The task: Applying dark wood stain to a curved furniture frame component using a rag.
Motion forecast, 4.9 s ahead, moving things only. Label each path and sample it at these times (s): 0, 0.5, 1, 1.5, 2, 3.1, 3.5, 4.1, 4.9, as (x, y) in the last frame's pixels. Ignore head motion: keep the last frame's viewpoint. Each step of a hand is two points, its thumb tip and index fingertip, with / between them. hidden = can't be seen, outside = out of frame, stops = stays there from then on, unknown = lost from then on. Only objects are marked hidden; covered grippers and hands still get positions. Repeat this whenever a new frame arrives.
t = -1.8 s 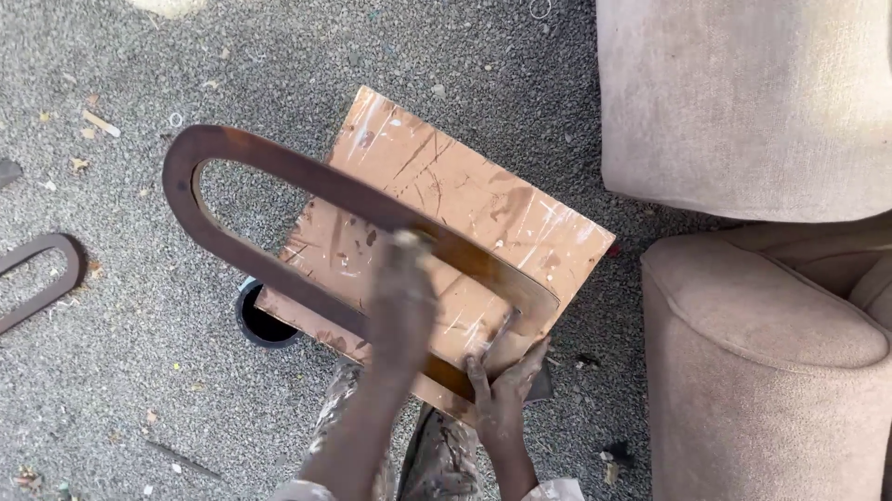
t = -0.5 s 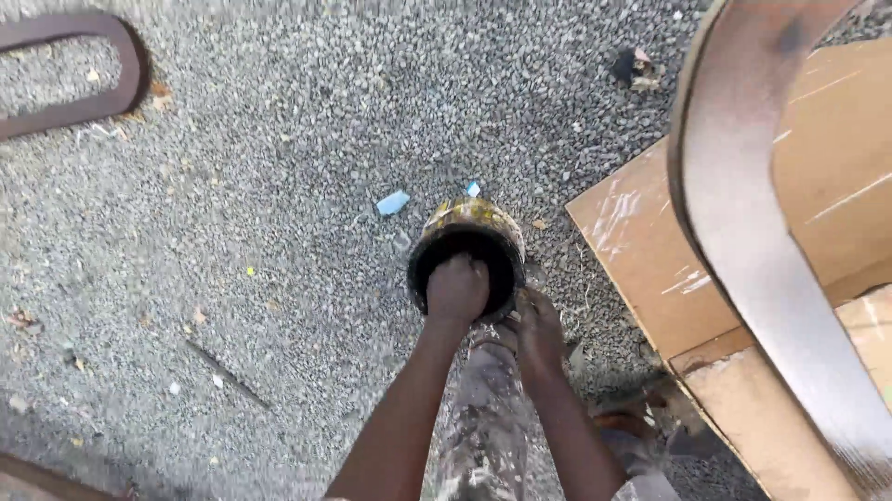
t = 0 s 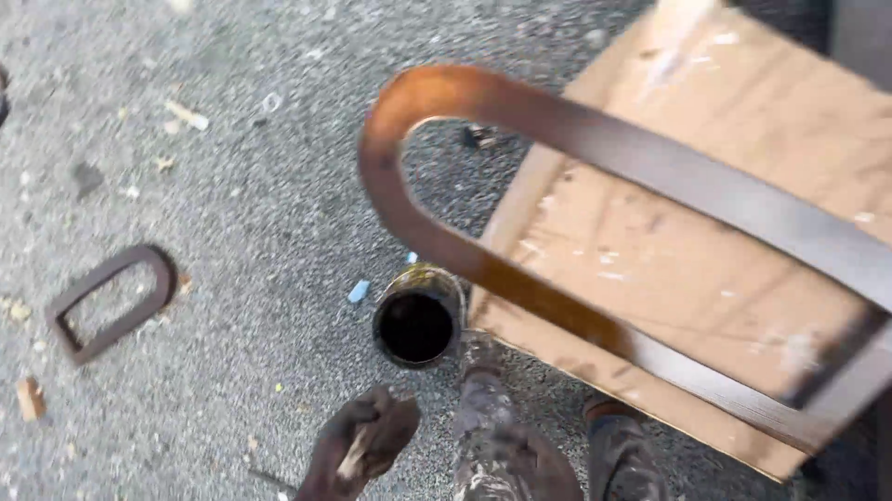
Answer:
large arched wooden frame: (627, 250) (627, 250) (627, 250) (627, 250) (627, 250) (627, 250) (627, 250) (627, 250) (675, 187)
stained rag: (379, 434) outside outside outside outside (603, 124) (314, 109) (322, 161) (357, 171)
left hand: (382, 402)/(392, 404) outside outside outside outside (601, 161)/(611, 128) (303, 117)/(323, 100) (311, 155)/(307, 137) (364, 176)/(362, 165)
right hand: (505, 441)/(497, 428) (802, 493)/(841, 488) outside/(754, 477) (745, 487)/(708, 468) (784, 498)/(742, 452) (807, 481)/(800, 478) (778, 468)/(798, 477) (510, 239)/(500, 214) (412, 180)/(440, 189)

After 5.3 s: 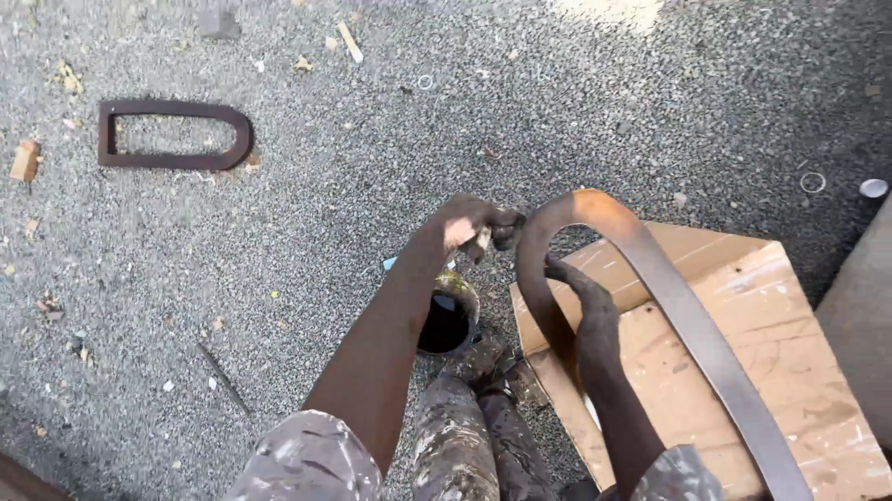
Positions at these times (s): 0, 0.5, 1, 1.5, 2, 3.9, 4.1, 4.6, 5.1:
large arched wooden frame: (655, 348) (664, 386) (678, 385) (673, 387) (672, 374) (689, 342) stops
stained rag: (491, 234) (497, 253) (505, 274) (521, 262) (492, 342) (551, 379) (683, 452) (695, 485) (683, 381)
left hand: (514, 218)/(508, 216) (651, 196)/(652, 203) (501, 300)/(500, 295) (503, 296)/(519, 281) (492, 360)/(499, 342) (563, 363)/(570, 355) (710, 448)/(697, 450) (729, 470)/(718, 458) (668, 411)/(670, 419)
right hand: (575, 279)/(545, 255) (562, 288)/(547, 279) (561, 301)/(538, 282) (557, 317)/(535, 289) (554, 305)/(549, 258) outside outside outside outside

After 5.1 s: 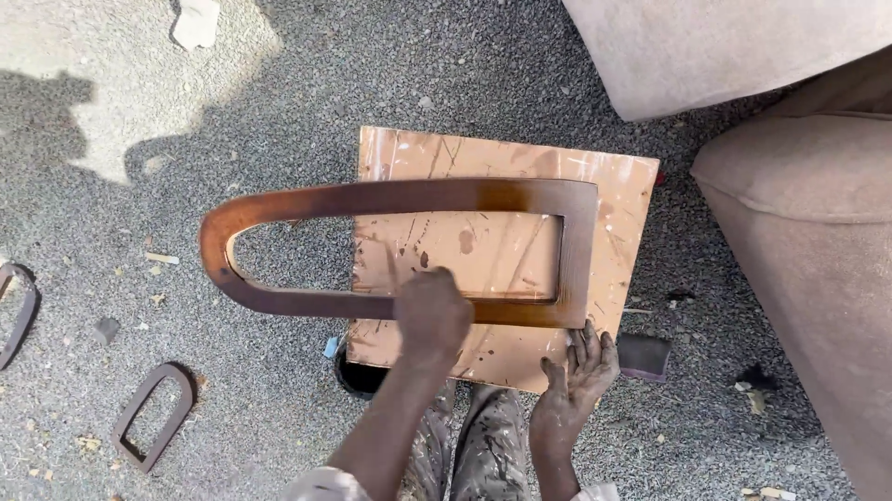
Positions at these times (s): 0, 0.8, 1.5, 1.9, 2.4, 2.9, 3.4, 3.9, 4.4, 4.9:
large arched wooden frame: (404, 255) (389, 265) (381, 261) (381, 261) (414, 263) (396, 266) (327, 224) (324, 221) (326, 223) (323, 215)
stained rag: (435, 274) (239, 297) (237, 350) (230, 357) (282, 354) (275, 233) (354, 249) (200, 168) (154, 156) (156, 160)
left hand: (445, 305)/(457, 307) (238, 301)/(237, 279) (220, 345)/(215, 331) (212, 345)/(218, 336) (264, 336)/(270, 325) (243, 234)/(250, 231) (329, 234)/(344, 230) (239, 203)/(217, 201) (142, 176)/(181, 165) (144, 162)/(146, 145)
right hand: (551, 365)/(609, 338) (482, 389)/(550, 346) (344, 342)/(355, 285) (357, 294)/(362, 242) (484, 247)/(476, 203) (485, 273)/(482, 223) (416, 257)/(413, 211) (415, 259)/(419, 213) stops

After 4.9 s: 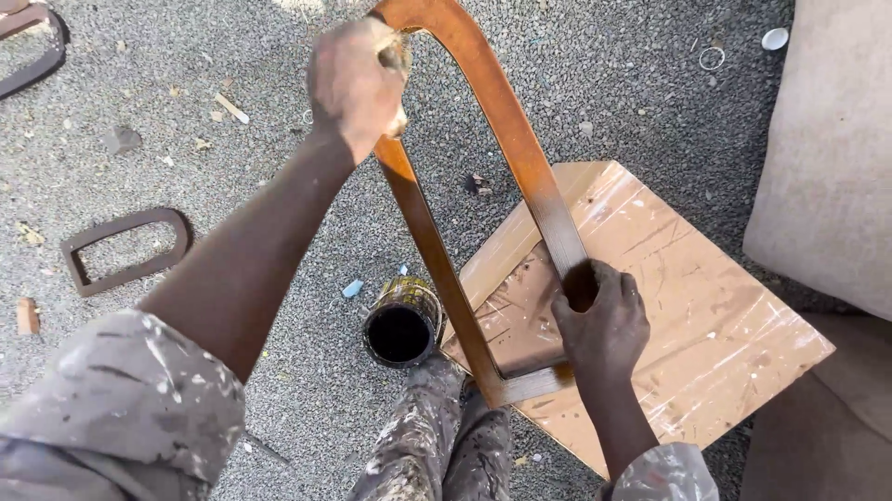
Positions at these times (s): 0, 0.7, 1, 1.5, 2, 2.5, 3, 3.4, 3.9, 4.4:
large arched wooden frame: (481, 195) (483, 203) (485, 199) (466, 212) (470, 247) (467, 260) (468, 262) (466, 262) (469, 254) (480, 242)
stained rag: (394, 63) (435, 76) (533, 250) (488, 127) (438, 96) (394, 69) (282, 160) (427, 355) (320, 175) (425, 280)
left hand: (384, 58)/(393, 41) (425, 76)/(438, 68) (520, 222)/(527, 227) (484, 136)/(500, 130) (444, 114)/(443, 101) (434, 96)/(426, 100) (287, 149)/(283, 156) (409, 324)/(418, 333) (327, 199)/(331, 188) (418, 305)/(430, 285)
right hand: (563, 297)/(597, 265) (566, 296)/(595, 254) (568, 300)/(596, 256) (577, 305)/(596, 259) (592, 308)/(601, 257) stops

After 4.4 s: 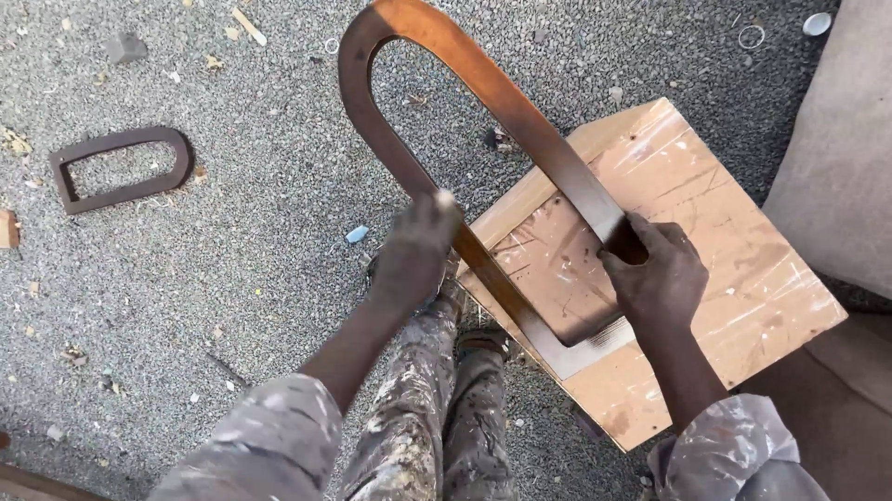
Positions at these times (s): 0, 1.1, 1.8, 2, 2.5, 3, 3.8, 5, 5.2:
large arched wooden frame: (495, 195) (667, 263) (624, 264) (624, 264) (624, 264) (624, 264) (599, 268) (619, 229) (599, 202)
stained rag: (446, 209) (369, 355) (370, 320) (404, 271) (394, 298) (381, 337) (461, 344) (389, 338) (393, 263)
left hand: (436, 234)/(451, 215) (377, 348)/(382, 344) (376, 325)/(372, 304) (410, 283)/(410, 279) (422, 285)/(418, 297) (383, 318)/(397, 327) (460, 331)/(471, 318) (373, 328)/(386, 321) (381, 258)/(384, 248)
right hand: (611, 259)/(633, 218) (541, 339)/(577, 364) (412, 298)/(420, 304) (413, 293)/(444, 297) (439, 277)/(439, 295) (494, 411)/(473, 408) (617, 381)/(657, 325) (483, 172)/(493, 179) (464, 148)/(459, 145)

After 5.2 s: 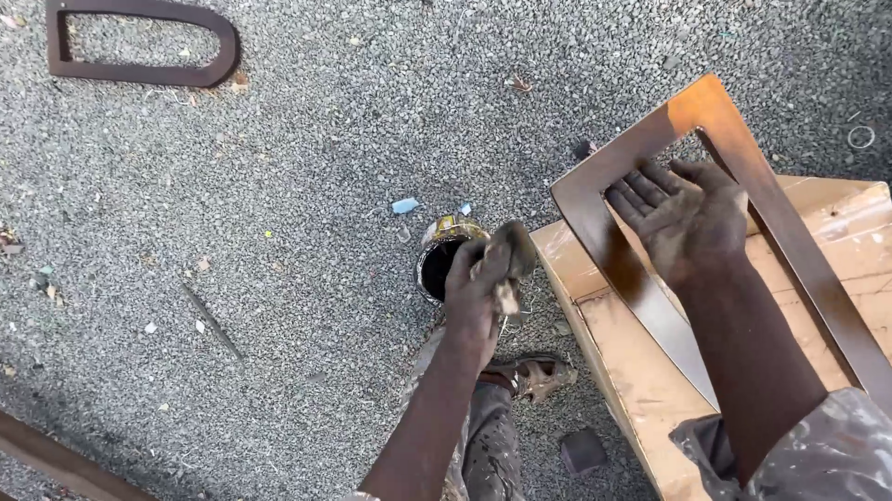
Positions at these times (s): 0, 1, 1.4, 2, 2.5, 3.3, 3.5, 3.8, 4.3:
large arched wooden frame: (732, 264) (694, 269) (660, 281) (659, 281) (653, 285) (637, 237) (626, 223) (625, 238) (651, 247)
stained rag: (509, 264) (518, 179) (533, 180) (544, 169) (569, 150) (617, 336) (685, 275) (855, 221) (545, 310)
left hand: (503, 256)/(497, 242) (512, 174)/(497, 156) (537, 186)/(539, 170) (547, 179)/(554, 164) (571, 161)/(562, 147) (625, 334)/(624, 314) (694, 268)/(704, 248) (828, 237)/(828, 225) (568, 335)/(572, 324)
right hand: (678, 169)/(650, 161) (614, 151)/(615, 101) (625, 137)/(628, 92) (646, 127)/(650, 87) (667, 124)/(672, 85) (786, 127)/(832, 84) (846, 137)/outside (874, 180)/outside outside

